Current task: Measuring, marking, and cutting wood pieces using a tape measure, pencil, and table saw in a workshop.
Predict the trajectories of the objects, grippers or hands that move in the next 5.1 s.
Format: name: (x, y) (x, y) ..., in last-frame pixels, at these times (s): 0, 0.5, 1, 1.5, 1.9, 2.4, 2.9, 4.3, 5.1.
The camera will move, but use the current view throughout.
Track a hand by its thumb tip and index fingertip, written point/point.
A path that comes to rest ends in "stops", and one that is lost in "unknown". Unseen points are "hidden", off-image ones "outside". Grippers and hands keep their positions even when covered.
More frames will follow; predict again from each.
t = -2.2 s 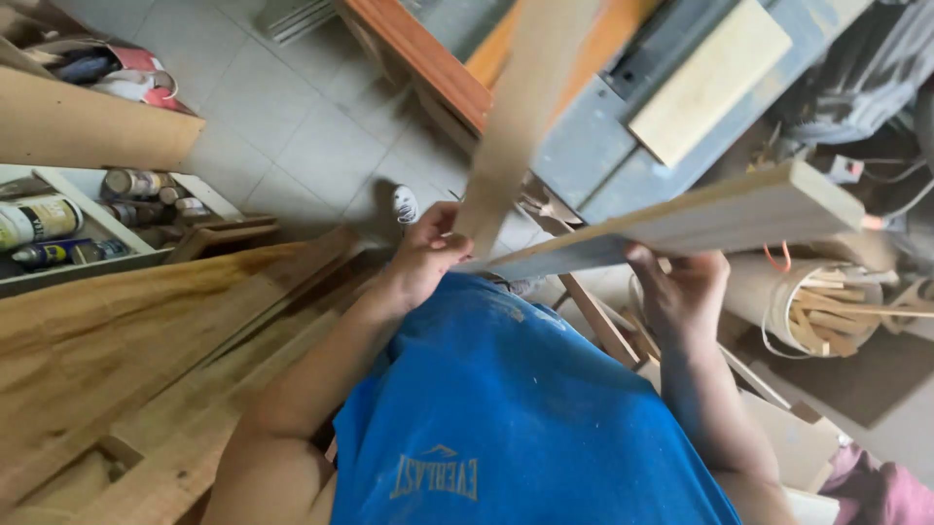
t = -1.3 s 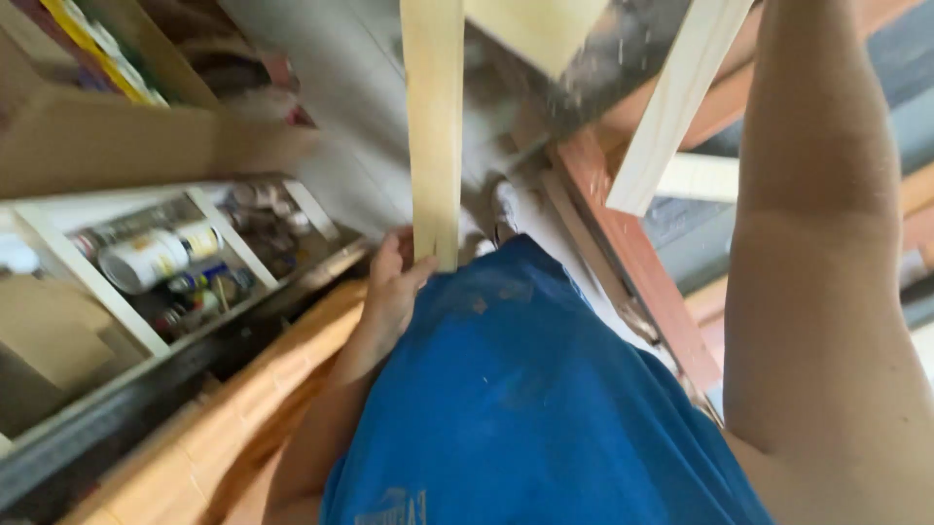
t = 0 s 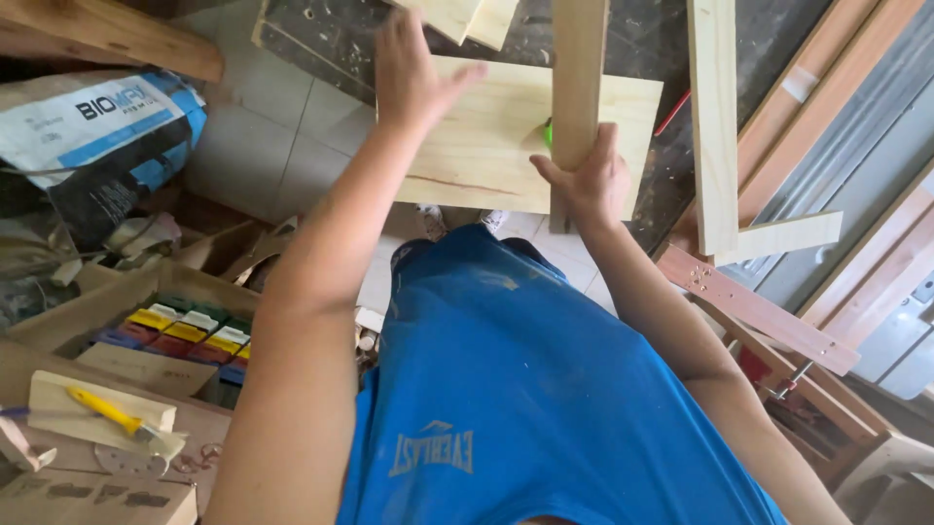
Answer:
short wooden slat with a knot: (578, 95) (612, 84) (513, 139) (510, 135) (512, 136) (522, 134) (527, 135) (526, 145) (503, 135)
small plywood rectangle: (445, 15) (454, 103) (461, 175) (443, 158) (449, 158) (453, 154) (457, 159) (430, 122) (419, 138)
right hand: (535, 160)/(592, 141) (597, 141)/(642, 108) (538, 191)/(548, 135) (434, 202)/(489, 116) (447, 204)/(484, 111) (452, 202)/(488, 107) (459, 198)/(491, 106) (461, 199)/(487, 145) (444, 207)/(468, 129)

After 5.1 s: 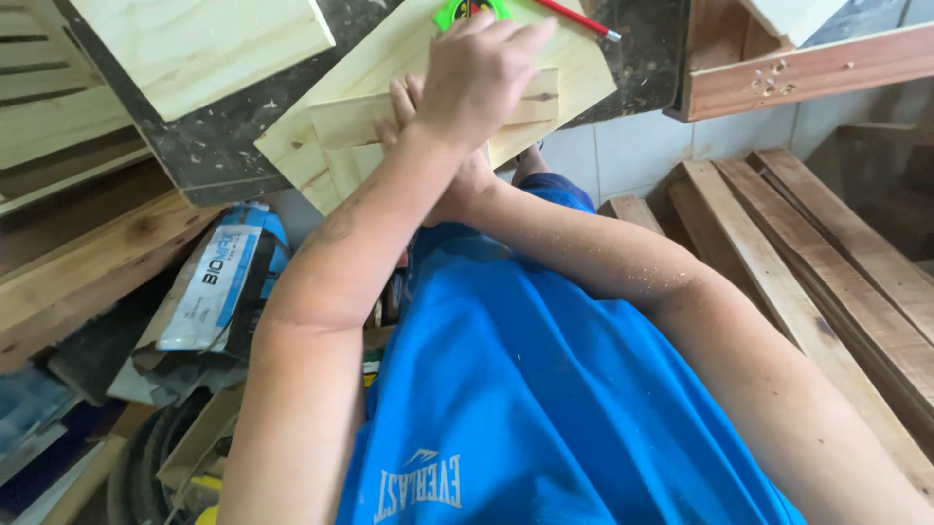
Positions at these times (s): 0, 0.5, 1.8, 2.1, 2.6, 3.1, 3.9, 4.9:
short wooden slat with a knot: (430, 109) (441, 109) (439, 105) (439, 105) (442, 101) (454, 92) (522, 4) outside
small plywood rectangle: (372, 165) (422, 170) (397, 170) (396, 170) (397, 167) (432, 170) stops
red pencil: (575, 17) hidden (460, 117) (461, 117) (454, 106) (373, 62) outside outside
short pale wood offcut: (822, 17) (822, 17) (822, 17) (822, 17) (822, 17) (822, 17) outside outside
left hand: (520, 36)/(542, 12) (564, 17)/(545, 20) (474, 123)/(468, 123) (474, 122)/(468, 123) (465, 104)/(463, 110) (333, 46)/(304, 10) (451, 118)/(436, 82) (748, 49)/(731, 26)
right hand: (428, 220)/(394, 134) (423, 211)/(389, 136) (427, 208)/(387, 121) (427, 208)/(385, 119) (429, 209)/(400, 131) (512, 124)/(525, 58) outside outside

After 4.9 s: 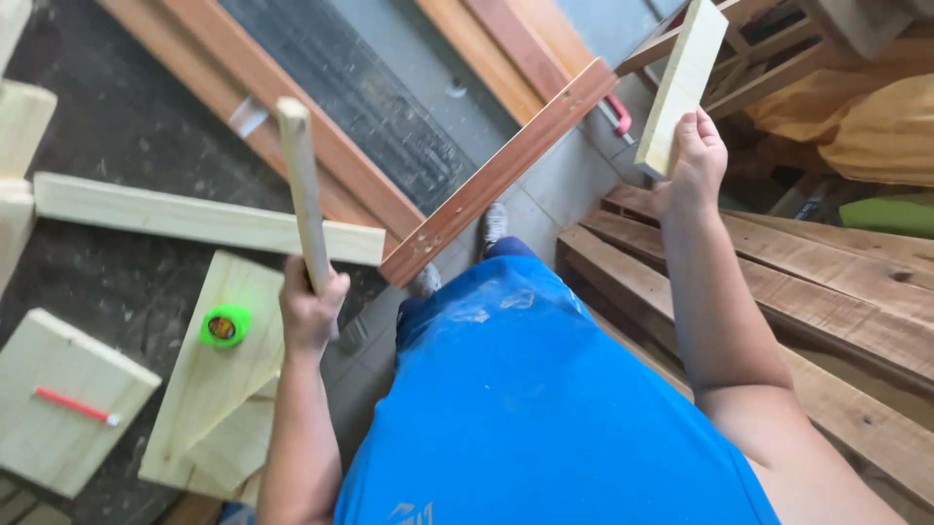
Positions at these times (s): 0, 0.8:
short wooden slat with a knot: (305, 197) (541, 163)
left hand: (343, 279)/(324, 276) (581, 207)/(564, 204)
right hand: (685, 113)/(676, 103) outside

